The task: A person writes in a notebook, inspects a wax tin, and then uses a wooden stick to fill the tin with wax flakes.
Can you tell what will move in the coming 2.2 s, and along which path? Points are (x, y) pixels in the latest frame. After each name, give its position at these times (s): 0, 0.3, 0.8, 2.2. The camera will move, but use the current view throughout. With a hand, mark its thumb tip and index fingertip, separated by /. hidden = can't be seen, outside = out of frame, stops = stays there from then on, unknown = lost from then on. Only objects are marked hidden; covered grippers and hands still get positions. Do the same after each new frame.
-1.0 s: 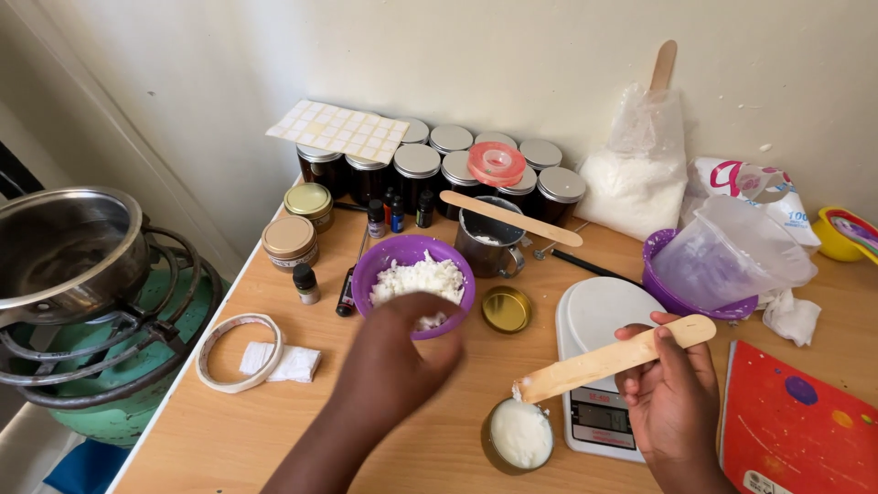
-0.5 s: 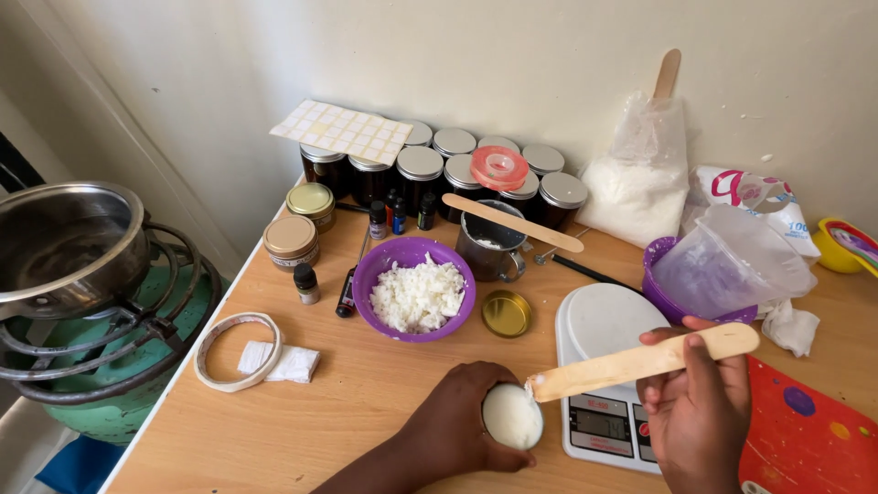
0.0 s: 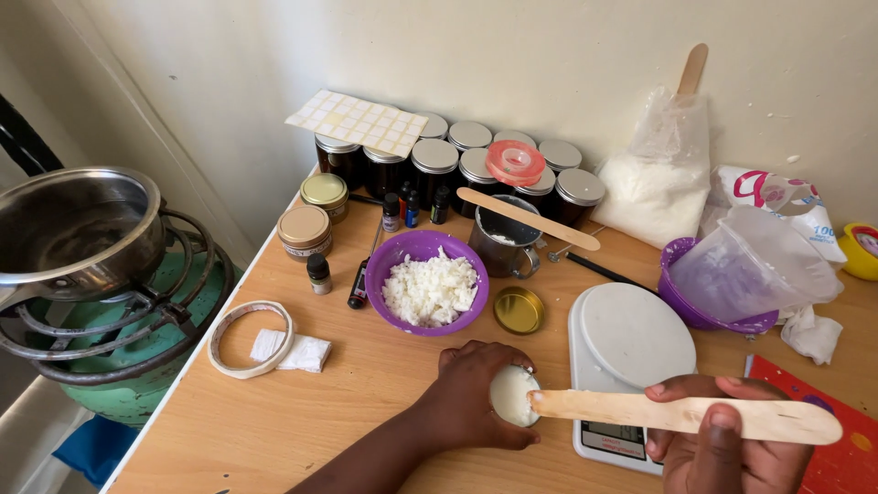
wax-tipped wooden stick: (685, 414) (692, 417) (582, 429) (637, 363)
left hand: (531, 445)/(529, 372) (539, 451)/(529, 365) (520, 446)/(512, 342) (517, 443)/(518, 363)
right hand: (717, 409)/(729, 382) (724, 416)/(740, 390) (615, 453)/(602, 441) (674, 347)/(685, 345)

